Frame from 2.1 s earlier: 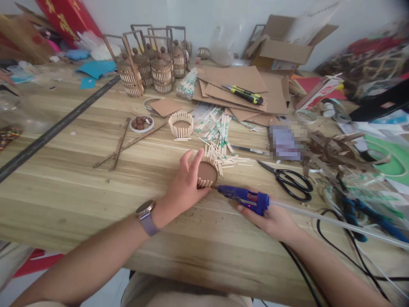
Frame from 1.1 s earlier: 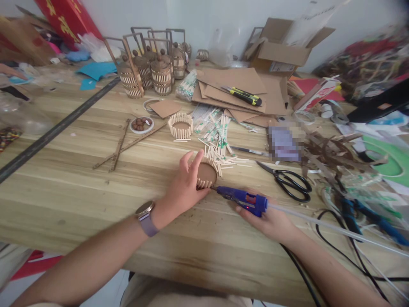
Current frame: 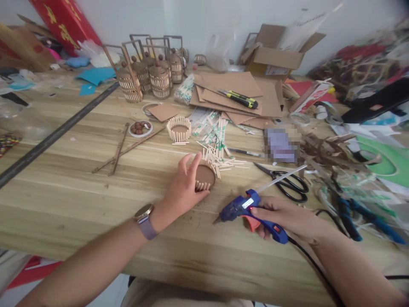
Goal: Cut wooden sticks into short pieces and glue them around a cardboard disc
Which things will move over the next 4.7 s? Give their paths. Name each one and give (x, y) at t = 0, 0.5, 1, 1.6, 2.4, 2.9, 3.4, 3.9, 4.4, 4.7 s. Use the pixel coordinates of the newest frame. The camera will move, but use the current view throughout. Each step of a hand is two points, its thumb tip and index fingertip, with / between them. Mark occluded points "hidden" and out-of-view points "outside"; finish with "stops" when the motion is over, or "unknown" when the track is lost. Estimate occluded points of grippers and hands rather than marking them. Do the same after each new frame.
short wooden stick: hidden hidden (223, 171) (212, 187) stops
right hand: (247, 209)/(251, 228) (235, 172)/(233, 176) (227, 174)/(222, 176) (214, 186)/(213, 189) (213, 186)/(212, 189) (213, 186)/(211, 189) (213, 186)/(211, 189) (213, 187)/(211, 189) (212, 187)/(210, 190) (221, 183)/(219, 180)

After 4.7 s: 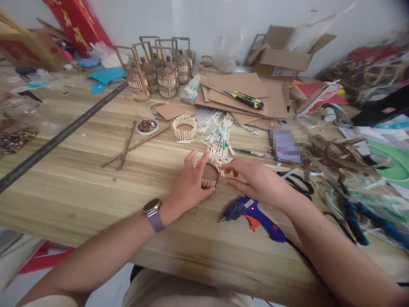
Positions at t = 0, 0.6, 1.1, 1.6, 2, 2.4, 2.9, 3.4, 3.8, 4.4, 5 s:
blue hot glue gun: (249, 210) (252, 206) (281, 184) (257, 195) (253, 197) (252, 197) (251, 197) (250, 198) (250, 197) (254, 206) (247, 211)
right hand: (224, 180)/(223, 177) (264, 221)/(266, 221) (262, 195)/(269, 202) (241, 202)/(244, 201) (240, 204)/(240, 202) (240, 203)/(238, 199) (239, 203)/(238, 199) (239, 203)/(240, 196) (239, 202)/(240, 198) (253, 204)/(253, 219) (252, 195)/(263, 204)

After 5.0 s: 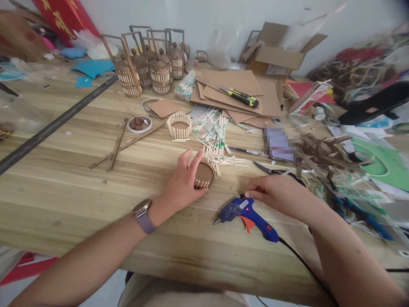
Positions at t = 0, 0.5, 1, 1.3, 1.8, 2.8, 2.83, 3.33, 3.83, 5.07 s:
blue hot glue gun: (243, 211) (243, 211) (243, 211) (243, 211) (243, 211) (243, 211) (243, 211) (243, 211) (243, 211) (274, 183)
short wooden stick: hidden hidden hidden hidden (226, 162) (211, 184) (211, 184) (210, 183) (211, 184) hidden
right hand: (248, 194)/(259, 202) (271, 224)/(267, 222) (271, 222)/(281, 229) (233, 166)/(233, 169) (231, 162)/(224, 162) (213, 183)/(207, 185) (213, 183)/(207, 185) (215, 182)/(210, 185) (214, 182)/(213, 186) (263, 203)/(267, 198)

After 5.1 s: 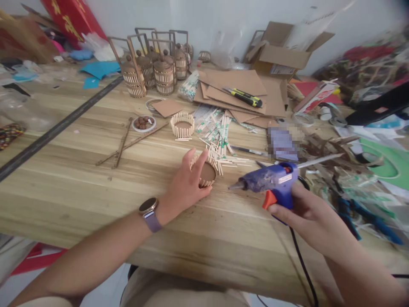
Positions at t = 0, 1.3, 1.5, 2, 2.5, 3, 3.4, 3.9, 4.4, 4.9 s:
blue hot glue gun: (276, 182) (249, 192) (249, 192) (248, 192) (248, 194) (263, 198) (243, 211) stops
short wooden stick: hidden hidden hidden hidden hidden hidden hidden (228, 168) (218, 182) (213, 182)
right hand: (264, 201)/(269, 197) (238, 199)/(232, 196) (238, 199)/(231, 194) (238, 198)/(231, 193) (238, 199)/(233, 197) (249, 204)/(253, 213) (247, 204)/(255, 215) (234, 170)/(228, 168) (222, 182)/(221, 183) (215, 183)/(215, 185)

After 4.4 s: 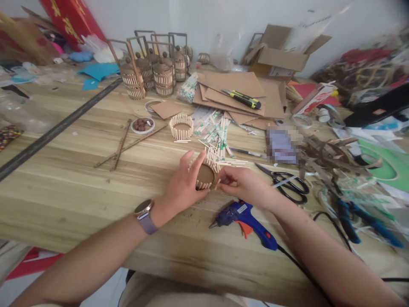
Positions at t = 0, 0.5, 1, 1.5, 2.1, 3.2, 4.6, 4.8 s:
blue hot glue gun: (242, 214) (242, 214) (242, 214) (242, 214) (244, 215) (251, 198) (246, 200) (246, 200)
right hand: (221, 185)/(220, 186) (214, 185)/(214, 187) (213, 184)/(213, 187) (224, 186)/(226, 184) (252, 230)/(256, 230) (238, 205)/(234, 202) stops

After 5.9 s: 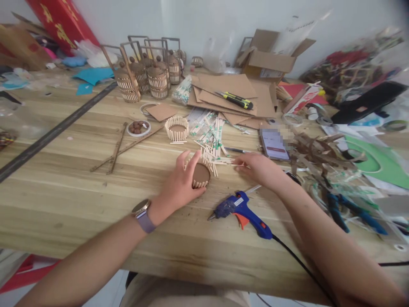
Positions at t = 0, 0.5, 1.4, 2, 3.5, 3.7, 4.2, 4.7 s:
blue hot glue gun: (238, 206) (238, 206) (238, 206) (238, 206) (239, 206) (242, 204) (258, 182) (245, 195)
short wooden stick: hidden (232, 167) (210, 183) (207, 183) hidden hidden hidden hidden
right hand: (241, 166)/(237, 167) (239, 171)/(232, 170) (211, 183)/(210, 185) (211, 183)/(207, 185) (245, 223)/(251, 220) (249, 217)/(257, 218) (241, 192)/(244, 191) (233, 201)/(230, 200)

